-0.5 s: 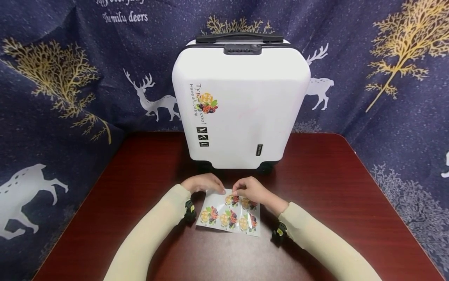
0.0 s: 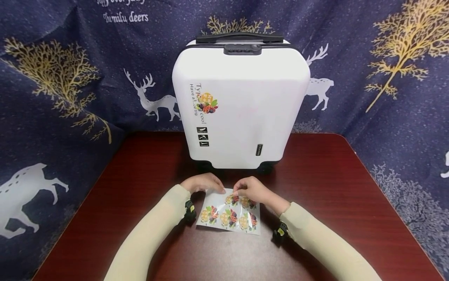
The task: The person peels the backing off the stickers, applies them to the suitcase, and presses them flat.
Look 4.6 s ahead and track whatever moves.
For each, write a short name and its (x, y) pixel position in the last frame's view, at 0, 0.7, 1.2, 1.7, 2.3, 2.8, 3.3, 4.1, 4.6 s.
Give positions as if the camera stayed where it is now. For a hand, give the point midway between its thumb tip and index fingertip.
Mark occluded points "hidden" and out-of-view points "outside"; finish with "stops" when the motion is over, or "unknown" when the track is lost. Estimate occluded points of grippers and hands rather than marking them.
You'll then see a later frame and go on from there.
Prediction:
colorful fruit sticker: (233, 200) (234, 199) (235, 199) (237, 199) (237, 198) (238, 197) (240, 193) (240, 182) (239, 174)
right hand: (233, 195) (236, 195) (237, 195) (238, 195) (238, 194) (240, 193) (242, 187) (245, 176) (246, 169)

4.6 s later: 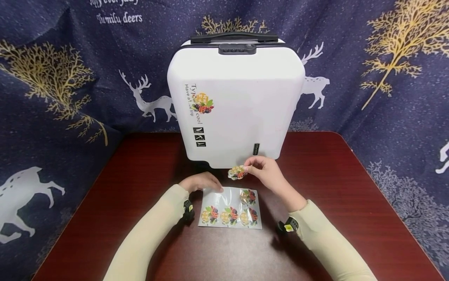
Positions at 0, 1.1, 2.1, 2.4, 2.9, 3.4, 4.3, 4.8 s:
colorful fruit sticker: (236, 173) (238, 146) (239, 127) (239, 121) (239, 112) (237, 107) (234, 104) (234, 104)
right hand: (243, 169) (247, 145) (248, 125) (249, 119) (248, 113) (247, 108) (243, 105) (243, 104)

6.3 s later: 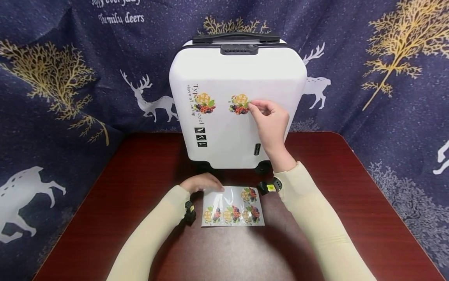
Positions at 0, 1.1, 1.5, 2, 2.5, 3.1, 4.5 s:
right hand: (250, 102) (250, 103) (251, 104) (251, 105) (252, 115) (252, 129) (250, 173)

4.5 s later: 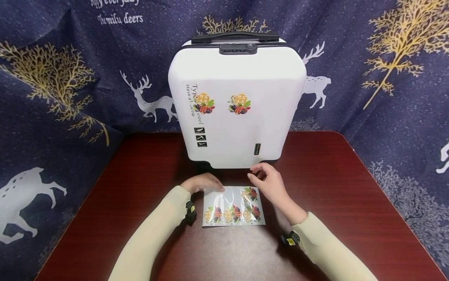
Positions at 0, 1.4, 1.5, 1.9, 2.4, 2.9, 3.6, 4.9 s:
left hand: (221, 192) (221, 192) (221, 192) (221, 192) (221, 192) (223, 192) (225, 189) (242, 189)
right hand: (250, 173) (248, 191) stops

